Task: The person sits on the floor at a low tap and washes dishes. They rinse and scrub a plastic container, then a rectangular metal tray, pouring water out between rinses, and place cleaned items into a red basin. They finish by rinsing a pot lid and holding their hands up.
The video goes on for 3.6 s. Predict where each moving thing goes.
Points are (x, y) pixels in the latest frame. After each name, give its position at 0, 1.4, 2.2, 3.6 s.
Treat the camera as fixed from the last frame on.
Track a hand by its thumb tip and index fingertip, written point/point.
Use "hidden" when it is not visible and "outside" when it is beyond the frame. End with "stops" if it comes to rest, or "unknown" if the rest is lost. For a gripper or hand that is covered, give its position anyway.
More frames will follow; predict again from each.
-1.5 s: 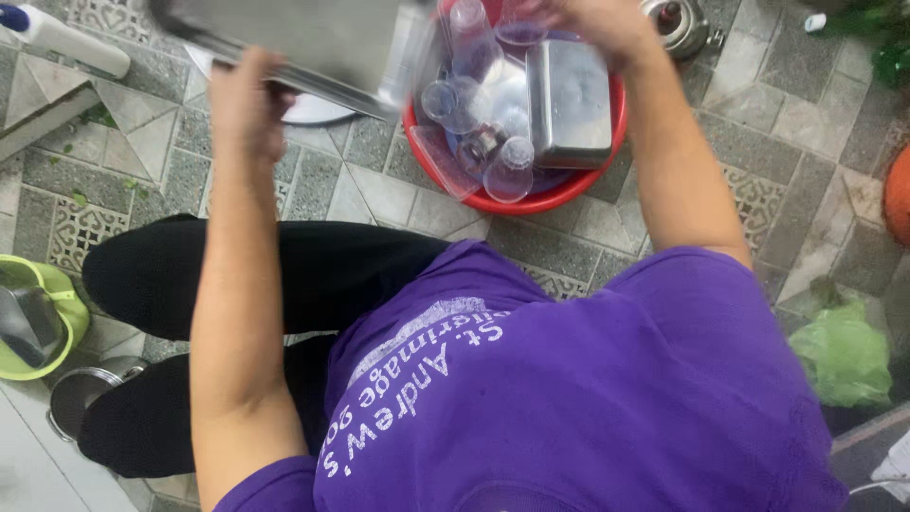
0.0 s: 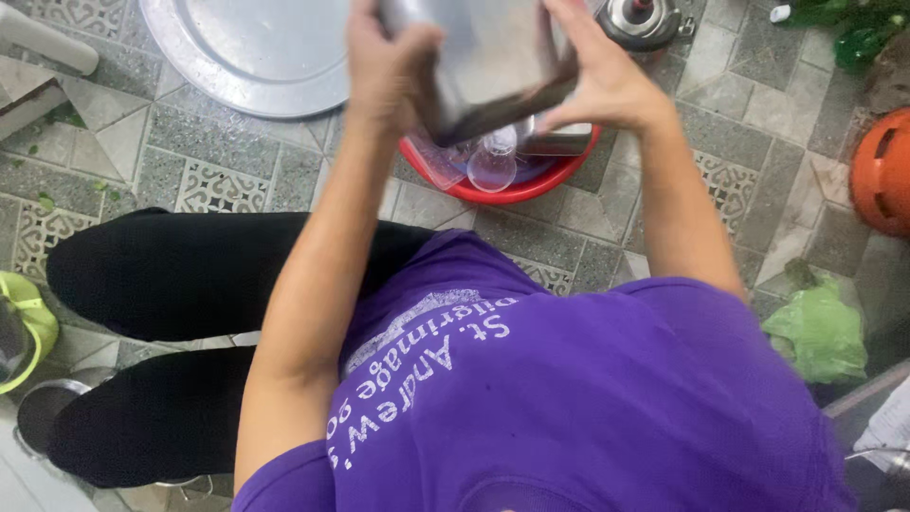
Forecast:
deep rectangular steel container: (483, 64) (542, 58) (543, 47) hidden
left hand: (439, 22)/outside outside/(505, 5) outside outside
right hand: (545, 132)/(547, 2) (594, 16)/(590, 35) (608, 6)/(619, 8) outside

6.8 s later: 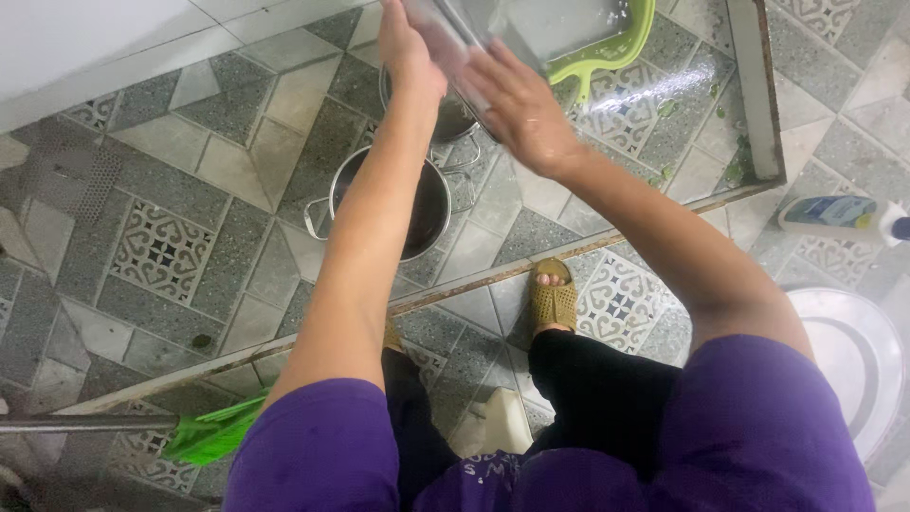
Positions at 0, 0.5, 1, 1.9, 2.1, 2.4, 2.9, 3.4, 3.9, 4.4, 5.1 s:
rectangular steel tray: (458, 46) (522, 129) (468, 71) (483, 38) (498, 55) (511, 65) (525, 75) (494, 54) (492, 68) (490, 81) (508, 72)
left hand: outside (479, 14)/(504, 26) outside (437, 27)/(450, 39) outside/(496, 34) (454, 4)/(497, 15) (452, 28)/(482, 30) outside unknown

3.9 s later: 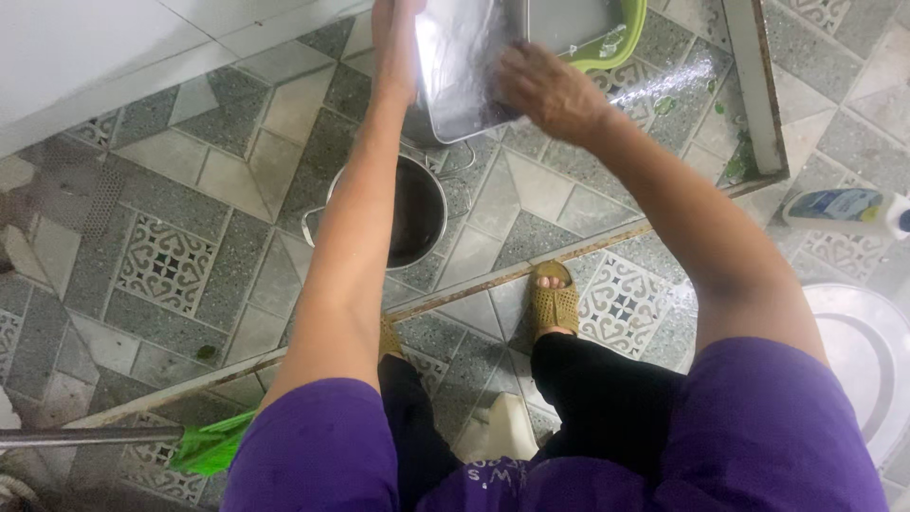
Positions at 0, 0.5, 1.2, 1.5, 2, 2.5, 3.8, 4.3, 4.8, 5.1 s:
rectangular steel tray: (478, 71) (477, 85) (495, 75) (523, 84) (497, 131) (485, 135) (478, 106) (496, 89) (479, 67) (462, 73)
right hand: (528, 96)/(481, 78) (524, 51)/(503, 12) (473, 142)/(439, 98) (449, 78)/(447, 5) (494, 71)/(489, 5) (473, 59)/(473, 47) (507, 39)/(515, 29) unknown

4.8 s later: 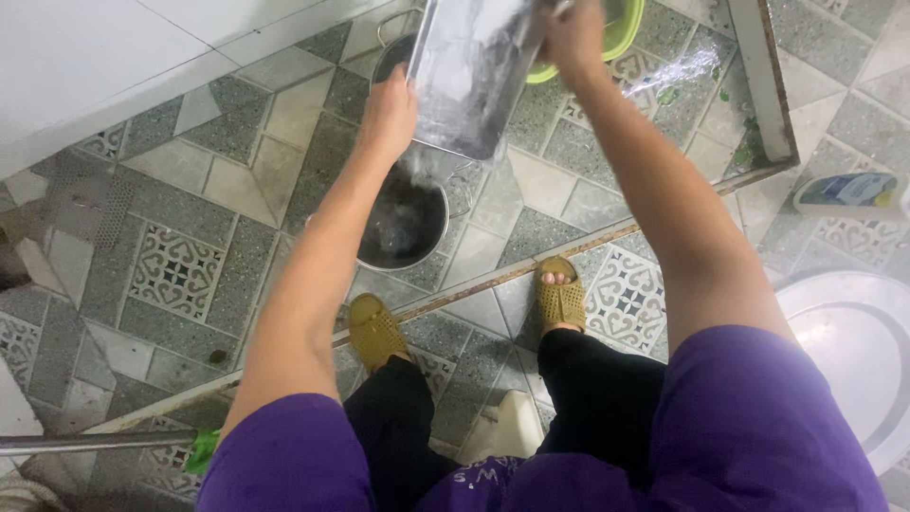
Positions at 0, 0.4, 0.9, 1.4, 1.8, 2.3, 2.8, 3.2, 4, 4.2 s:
rectangular steel tray: (472, 68) (455, 76) (443, 101) (445, 74) (494, 93) (452, 57) (532, 141) (634, 175) (720, 197) (779, 278)
left hand: (420, 81)/(412, 59) (411, 121)/(395, 80) (413, 160)/(425, 133) (417, 132)/(409, 86) (448, 152)/(453, 122) (367, 51)/(437, 60) (480, 100)/(472, 71) (622, 245)/(639, 195) (681, 282)/(683, 269) (730, 389)/(775, 299)
right hand: (517, 17)/outside (461, 126)/(464, 96) (500, 53)/(529, 24) unknown

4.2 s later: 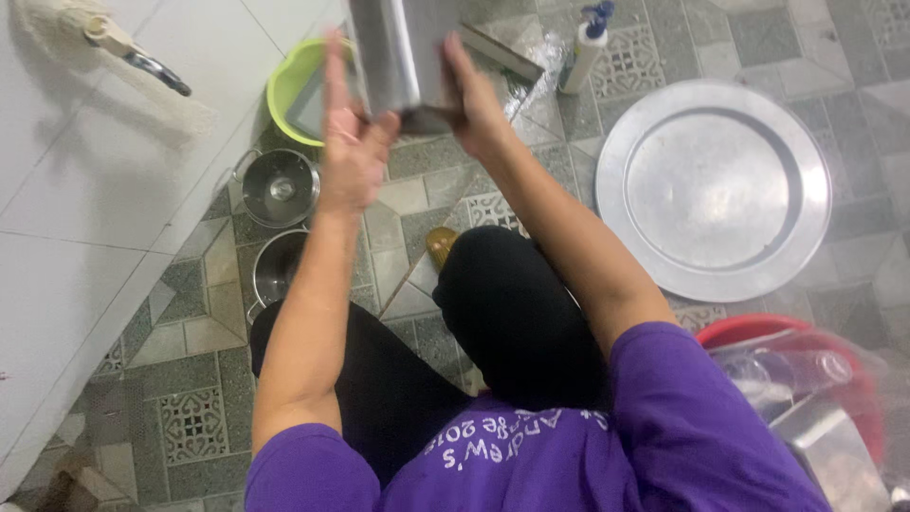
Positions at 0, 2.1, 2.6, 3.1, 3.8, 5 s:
rectangular steel tray: (405, 60) hidden (773, 505) (755, 495) outside outside
left hand: (397, 123)/(339, 50) (658, 418)/(675, 391) (653, 418)/(662, 396) (634, 445)/(662, 427) (615, 454)/(645, 439) (635, 423)/(661, 404)

